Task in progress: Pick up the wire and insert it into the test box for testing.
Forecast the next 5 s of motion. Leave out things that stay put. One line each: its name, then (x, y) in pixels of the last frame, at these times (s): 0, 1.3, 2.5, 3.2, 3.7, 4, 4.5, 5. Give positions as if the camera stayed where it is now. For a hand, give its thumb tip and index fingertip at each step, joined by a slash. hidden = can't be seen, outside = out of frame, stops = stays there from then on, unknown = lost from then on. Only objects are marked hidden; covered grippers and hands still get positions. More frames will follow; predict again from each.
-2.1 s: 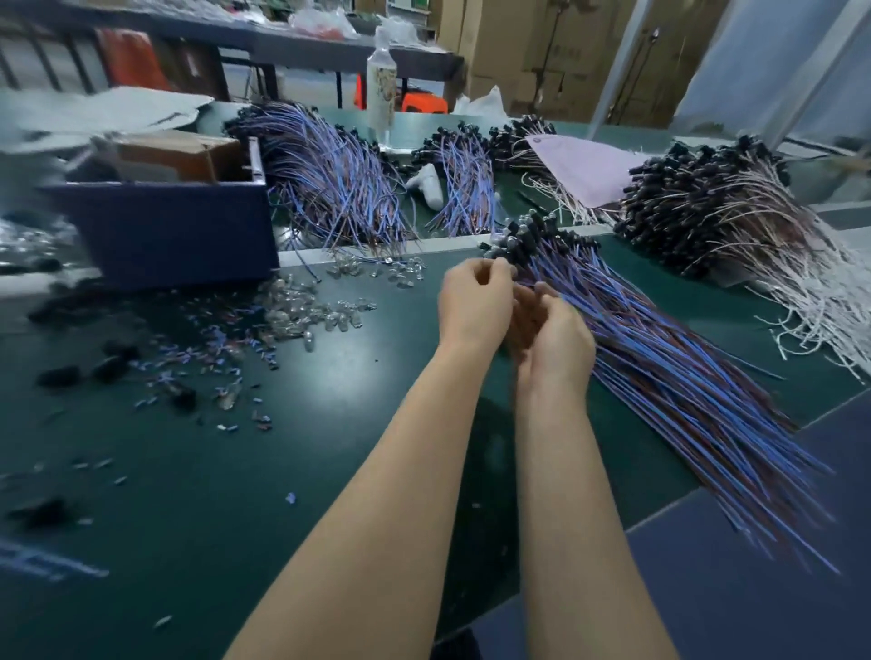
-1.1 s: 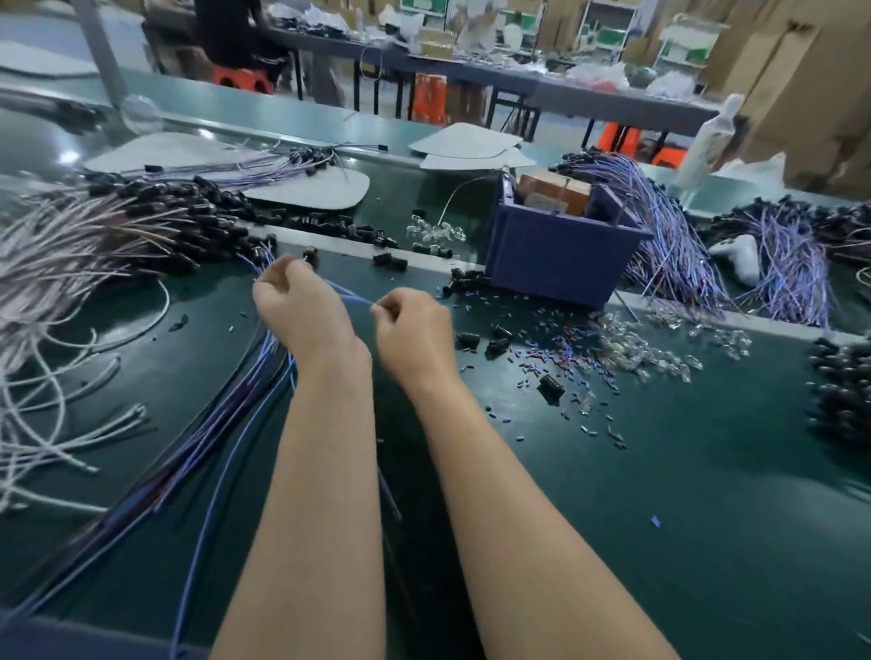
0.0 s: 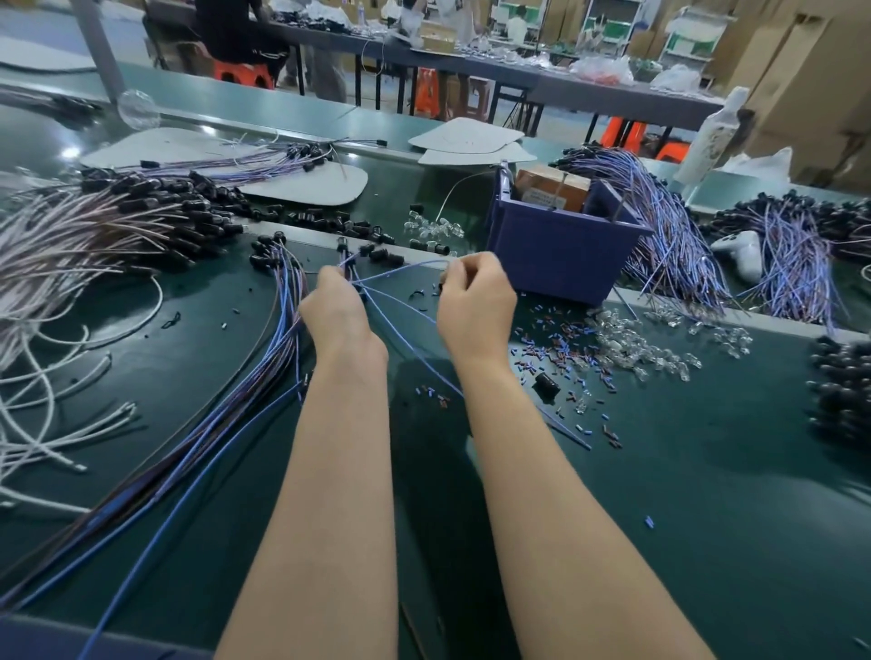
blue and brown wire with black bulb socket: (408, 267) (721, 323) (785, 358) (618, 327) (623, 334) (611, 370) (599, 346) (600, 345)
left hand: (342, 280)/(345, 286) (643, 330)/(653, 345) (580, 321)/(590, 303) (573, 288)/(589, 312) (611, 314)/(623, 319) (566, 299)/(578, 306) (582, 306)/(590, 305) (589, 308)/(601, 309)
right hand: (459, 259)/(447, 269) (767, 313)/(757, 311) (762, 336)/(757, 338) (648, 307)/(631, 308) (635, 323)/(625, 329) (658, 331)/(660, 312) (620, 335)/(608, 312) (618, 339)/(603, 313)

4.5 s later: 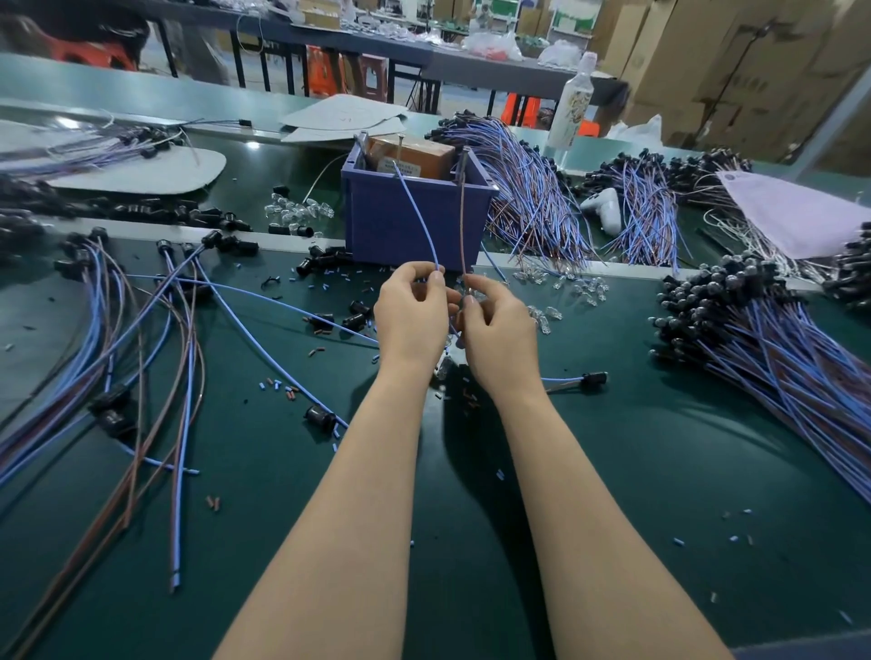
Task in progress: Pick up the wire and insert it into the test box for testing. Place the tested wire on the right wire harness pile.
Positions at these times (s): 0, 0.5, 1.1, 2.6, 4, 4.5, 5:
blue and brown wire with black bulb socket: (455, 310) (455, 310) (668, 197) hidden hidden hidden hidden
blue and brown wire with black bulb socket: hidden hidden hidden hidden (393, 210) (402, 218) (381, 314)
small bunch of blue and brown wires: (84, 374) (84, 374) (84, 374) (84, 374) (94, 404) (157, 401) (143, 391)
left hand: (432, 273)/(440, 270) (438, 274)/(449, 273) (628, 173)/(610, 236) (358, 236)/(366, 219) (227, 254)/(230, 259) (298, 276)/(313, 291) (254, 279)/(262, 282)
right hand: (471, 296)/(462, 275) (470, 300)/(456, 277) (659, 183)/(642, 207) (399, 287)/(391, 290) (431, 218)/(414, 210) (439, 223)/(421, 220) (375, 296)/(371, 327)

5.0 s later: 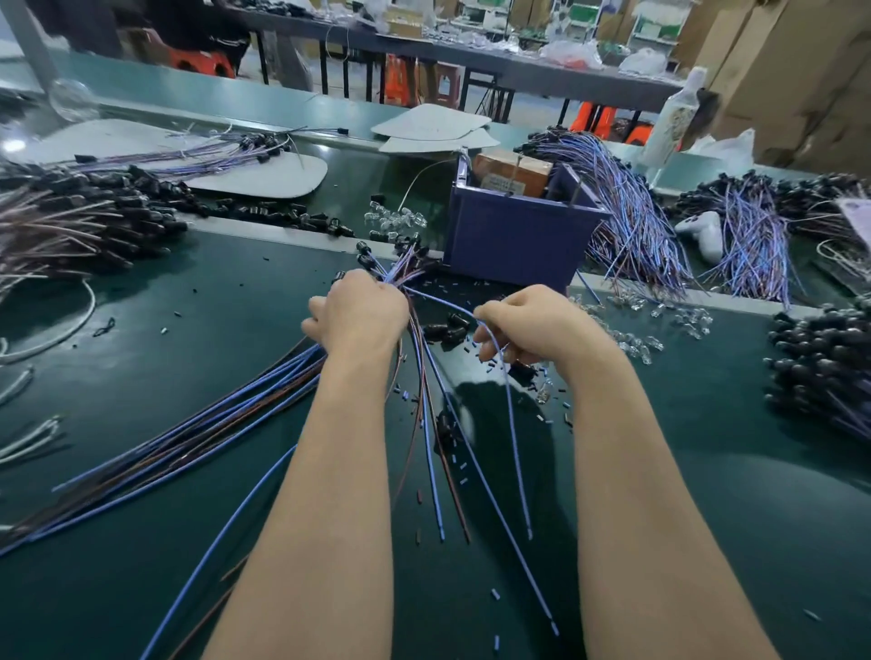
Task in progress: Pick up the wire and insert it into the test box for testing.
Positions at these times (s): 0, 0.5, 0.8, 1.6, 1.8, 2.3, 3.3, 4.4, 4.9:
blue and brown wire with black bulb socket: (487, 331) (431, 356) (426, 352) (534, 213) (567, 220) (623, 270) (652, 314) (693, 318) (688, 335)
small bunch of blue and brown wires: (279, 384) (291, 401) (275, 401) (292, 383) (303, 373) stops
left hand: (369, 286)/(371, 288) (392, 318)/(386, 297) (339, 287)/(333, 272) (395, 258)/(407, 300) (431, 226)/(429, 270) (443, 265)/(449, 258) (646, 288)/(633, 310) (568, 309)/(578, 325) (575, 297)/(574, 295)
right hand: (483, 312)/(476, 342) (417, 341)/(413, 353) (417, 352)/(447, 368) (551, 217)/(528, 227) (591, 230)/(568, 230) (645, 286)/(631, 283) (672, 274)/(656, 295) (663, 306)/(653, 309) (644, 299)/(635, 298)

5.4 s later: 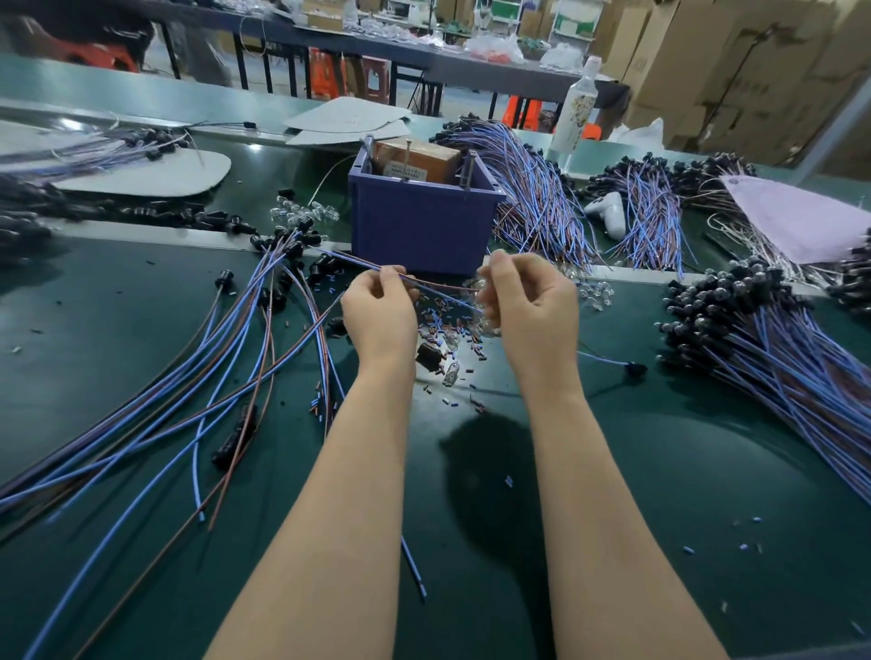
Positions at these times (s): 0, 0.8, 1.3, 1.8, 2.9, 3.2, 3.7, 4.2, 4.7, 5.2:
blue and brown wire with black bulb socket: (463, 299) (472, 304) (456, 310) (457, 324) (453, 330) (452, 329) (455, 329) (456, 330) (483, 312) outside
left hand: (384, 270)/(408, 272) (469, 281)/(470, 282) (452, 285)/(457, 290) (450, 290)/(458, 298) (423, 269)/(422, 274) (426, 276)/(427, 282) (433, 279)/(434, 285) (439, 282)/(440, 286) (505, 248)/(512, 245) (748, 238)/(806, 265)
right hand: (495, 256)/(478, 281) (469, 295)/(450, 318) (455, 299)/(443, 307) (453, 303)/(452, 311) (461, 311)/(469, 271) (458, 310)/(463, 273) (457, 313)/(461, 274) (456, 310)/(459, 276) (494, 284)/(470, 279) outside

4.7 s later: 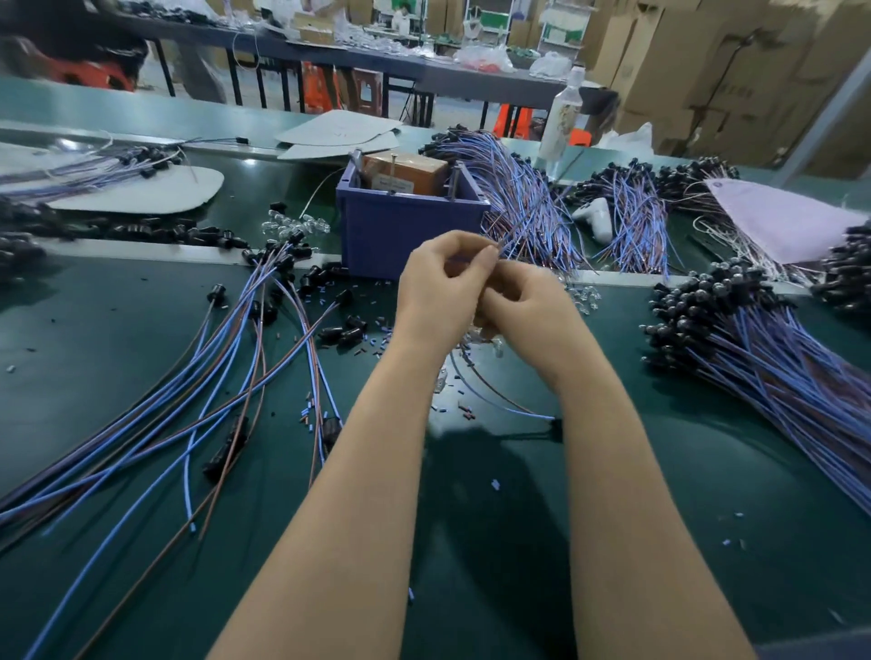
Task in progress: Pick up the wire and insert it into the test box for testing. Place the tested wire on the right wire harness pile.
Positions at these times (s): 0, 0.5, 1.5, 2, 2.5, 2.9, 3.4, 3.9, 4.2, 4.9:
blue and brown wire with black bulb socket: (470, 320) (846, 285) hidden hidden hidden hidden hidden hidden hidden hidden
blue and brown wire with black bulb socket: hidden hidden hidden hidden (321, 289) (541, 246) (559, 283) (568, 283) (574, 288) (523, 306)
left hand: (489, 257)/(496, 254) (722, 243)/(777, 268) (625, 261)/(647, 256) (250, 271)/(253, 257) (238, 252)/(243, 236) (461, 273)/(472, 288) (447, 296)/(453, 300) (458, 294)/(463, 301) (464, 298)/(469, 309) (478, 281)/(494, 285)
right hand: (480, 292)/(456, 288) outside (624, 313)/(623, 307) (304, 335)/(305, 327) (319, 302)/(328, 284) (566, 232)/(564, 227) (563, 277)/(559, 284) (571, 275)/(562, 282) (577, 279)/(567, 285) (495, 291)/(479, 299)

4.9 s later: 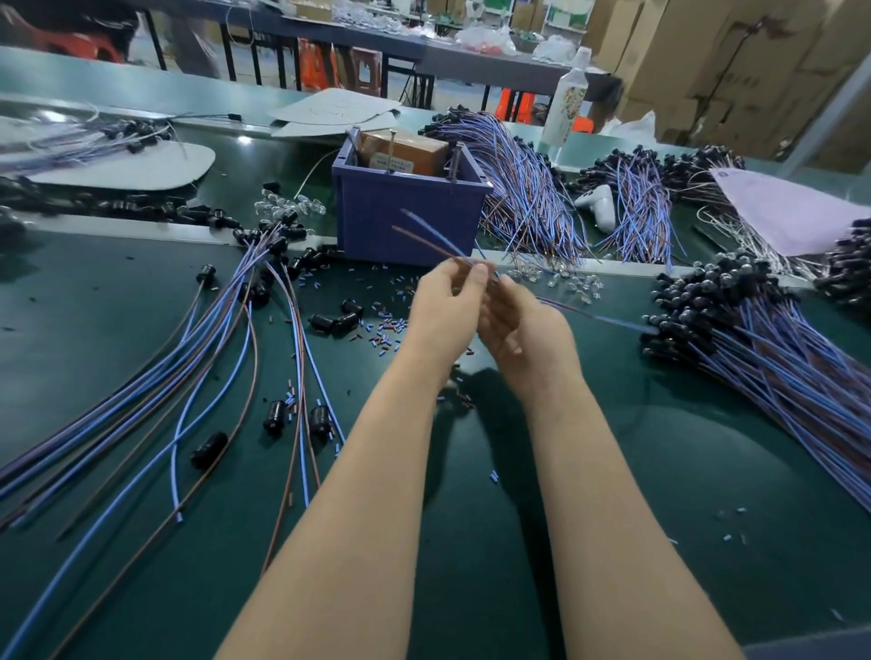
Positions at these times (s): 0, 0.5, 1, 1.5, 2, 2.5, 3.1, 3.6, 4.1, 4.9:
blue and brown wire with black bulb socket: (524, 293) (435, 290) (463, 321) (444, 316) (445, 315) (438, 314) (440, 316) (441, 315) (508, 222) (864, 395)
left hand: (478, 266)/(494, 271) (401, 250)/(424, 263) (432, 266)/(447, 275) (413, 265)/(419, 248) (421, 270)/(423, 245) (410, 268)/(406, 246) (415, 265)/(412, 241) (418, 263)/(415, 242) (515, 164)/(523, 174) (819, 352)/(827, 373)
right hand: (495, 277)/(478, 285) (436, 289)/(428, 305) (487, 283)/(482, 285) (456, 285)/(460, 247) (453, 289)/(447, 259) (448, 287)/(444, 255) (450, 291)/(443, 258) (451, 290)/(444, 258) (484, 255)/(477, 275) outside

